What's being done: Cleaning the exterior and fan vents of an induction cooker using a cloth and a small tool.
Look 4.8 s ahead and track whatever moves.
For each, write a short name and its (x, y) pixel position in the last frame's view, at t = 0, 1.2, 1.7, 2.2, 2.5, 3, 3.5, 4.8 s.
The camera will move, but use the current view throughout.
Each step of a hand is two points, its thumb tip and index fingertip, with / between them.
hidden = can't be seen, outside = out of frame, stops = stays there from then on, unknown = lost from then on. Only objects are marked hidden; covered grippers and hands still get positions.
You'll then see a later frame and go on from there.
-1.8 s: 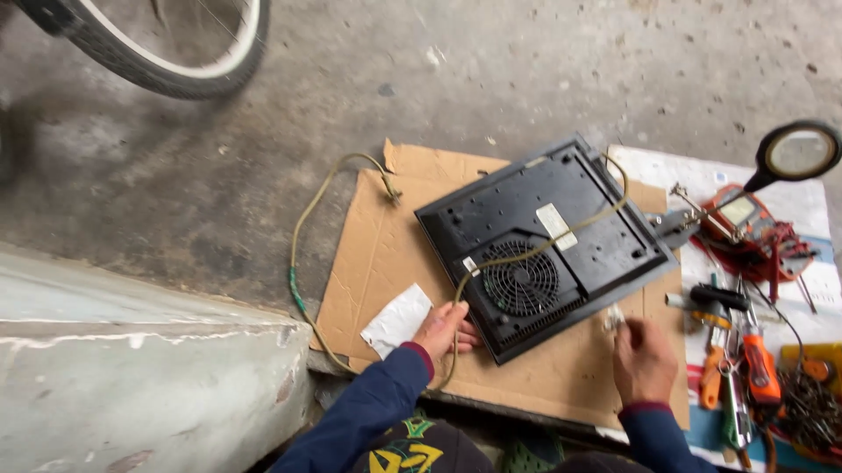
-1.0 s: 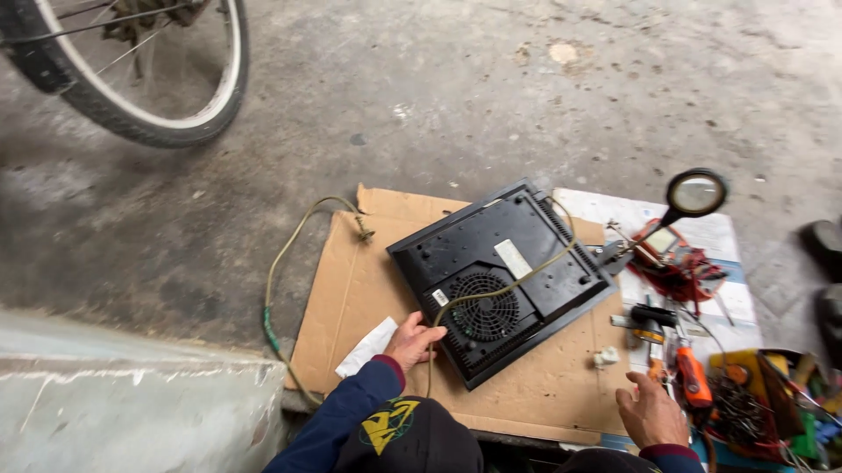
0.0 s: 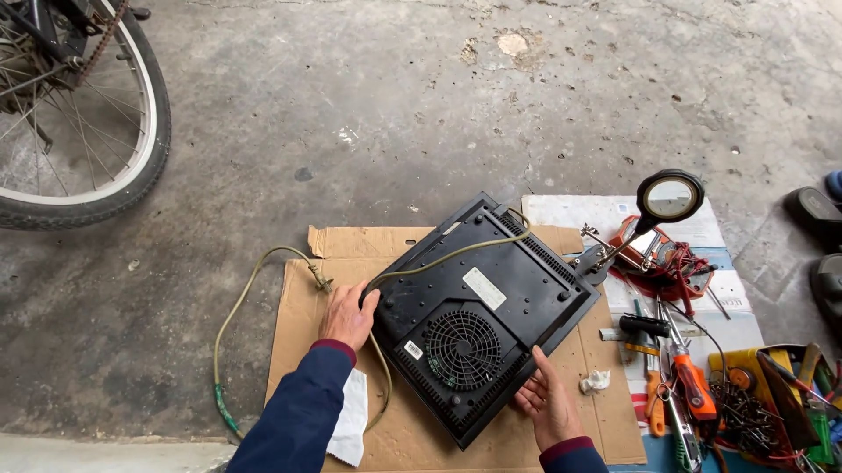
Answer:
induction cooker with power cord: (479, 315) (504, 304) (507, 282) (453, 324) (430, 337) (449, 322) (442, 320) (442, 320)
helping-hands magnifier stand: (629, 239) (629, 239) (629, 239) (629, 239) (629, 239) (522, 174) (578, 189) (578, 189)
left hand: (373, 292)/(366, 283) (411, 368)/(415, 356) (433, 338)/(448, 339) (351, 286)/(360, 279) (333, 299)/(345, 298) (354, 277)/(357, 274) (323, 299)/(307, 290) (333, 395)/(318, 373)
right hand: (535, 349)/(519, 358) (542, 312)/(556, 314) (490, 332)/(538, 291) (375, 353)/(388, 302) (437, 290)/(438, 270) (516, 217)/(524, 201) (569, 229)/(584, 203) (561, 389)/(549, 388)

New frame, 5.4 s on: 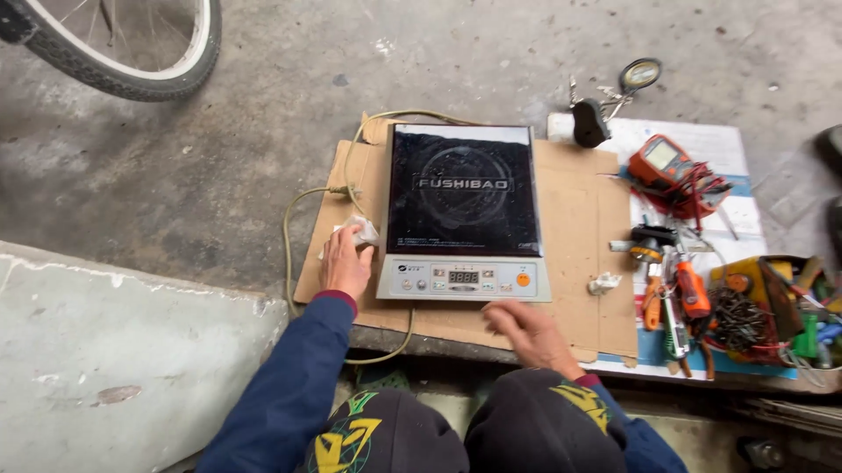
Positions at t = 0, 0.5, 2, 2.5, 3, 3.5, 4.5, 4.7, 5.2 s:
white cleaning wipe: (359, 231) (428, 274) (558, 266) (575, 261) (543, 256) (539, 234) (525, 238) (525, 247) (414, 230)
left hand: (370, 250)/(358, 229) (418, 279)/(424, 275) (412, 284)/(391, 260) (412, 286)/(391, 259) (403, 290)/(383, 266) (402, 290)/(384, 266) (404, 285)/(385, 263) (396, 281)/(388, 262) (403, 279)/(387, 255)
right hand: (493, 315)/(484, 314) (483, 288)/(459, 282) (551, 269)/(551, 263) (572, 260)/(574, 262) (539, 259)/(546, 255) (536, 236)/(543, 240) (526, 237)/(529, 233) (536, 264)/(526, 244) (421, 250)/(411, 248)

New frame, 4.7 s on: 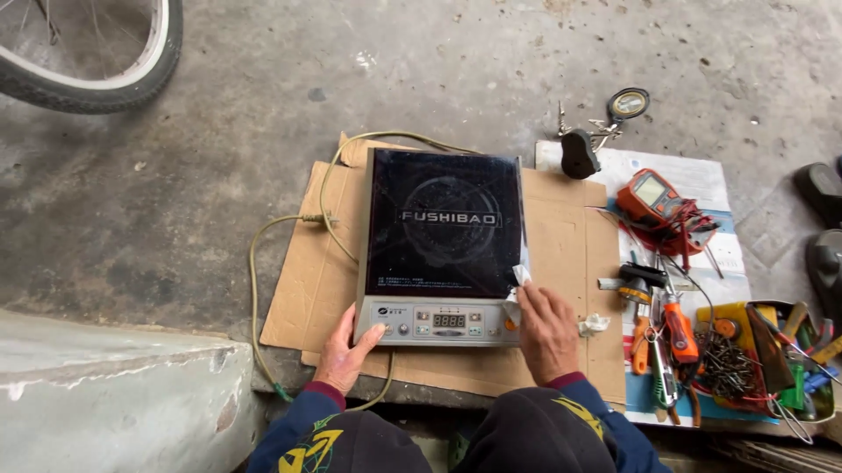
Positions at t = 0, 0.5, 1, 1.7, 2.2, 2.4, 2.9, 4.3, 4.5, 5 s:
white cleaning wipe: (517, 289) (400, 269) (507, 319) (504, 332) (383, 263) (366, 239) (365, 272) (376, 210) (458, 171) (444, 178)
left hand: (379, 327)/(370, 302) (387, 325)/(370, 294) (372, 346)/(367, 307) (358, 347)/(353, 317) (380, 306)/(377, 290) (378, 299)/(351, 288) (383, 301)/(377, 287) (382, 305)/(354, 297) stops
right hand: (529, 309)/(520, 288) (407, 292)/(396, 290) (519, 333)/(504, 319) (518, 363)/(504, 347) (394, 280)/(382, 271) (377, 246)/(366, 240) (377, 280)/(362, 270) (387, 214)/(387, 217) (463, 167)/(469, 175) (444, 182)/(446, 183)

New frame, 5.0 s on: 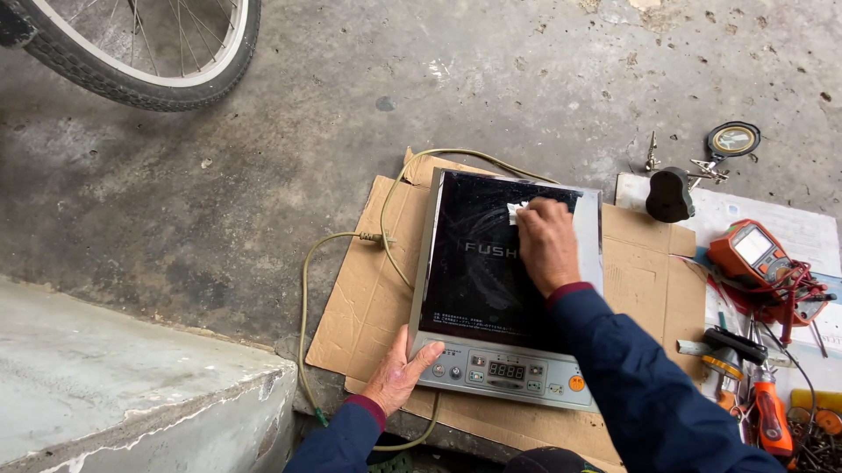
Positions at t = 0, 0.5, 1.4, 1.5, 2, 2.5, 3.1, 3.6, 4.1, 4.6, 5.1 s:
white cleaning wipe: (517, 212) (466, 184) (488, 203) (477, 250) (547, 191) (561, 318) (526, 284) (522, 282) (447, 282) (536, 232) (499, 195)
left hand: (436, 345)/(403, 325) (436, 343)/(404, 324) (435, 344)/(403, 323) (436, 344)/(403, 323) (434, 344)/(400, 325) (434, 344)/(402, 322) (427, 348)/(416, 335) (429, 345)/(418, 332) (430, 345)/(419, 335) (437, 343)/(405, 324) (434, 342)/(404, 324)
right hand: (517, 216)/(519, 217) (475, 187)/(474, 192) (506, 214)/(489, 206) (509, 271)/(480, 256) (563, 198)/(552, 189) (579, 336)/(568, 316) (540, 300)/(527, 293) (539, 295)/(526, 289) (458, 300)/(446, 290) (549, 254)/(534, 239) (511, 219)/(501, 214)

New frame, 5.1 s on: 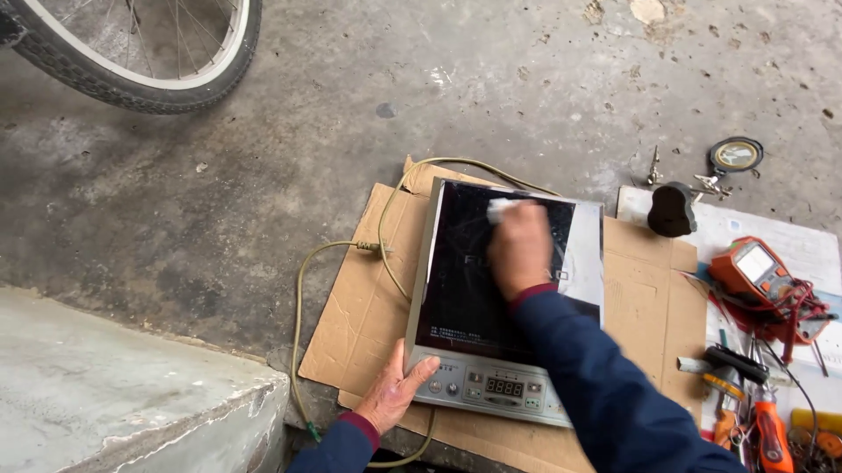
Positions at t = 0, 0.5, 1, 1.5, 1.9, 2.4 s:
white cleaning wipe: (500, 209) (493, 244) (506, 263) (511, 303) (543, 320) (465, 308)
right hand: (512, 233)/(502, 228) (507, 262)/(492, 251) (513, 266)/(512, 262) (533, 306)/(515, 287) (549, 323)/(548, 329) (474, 313)/(479, 303)

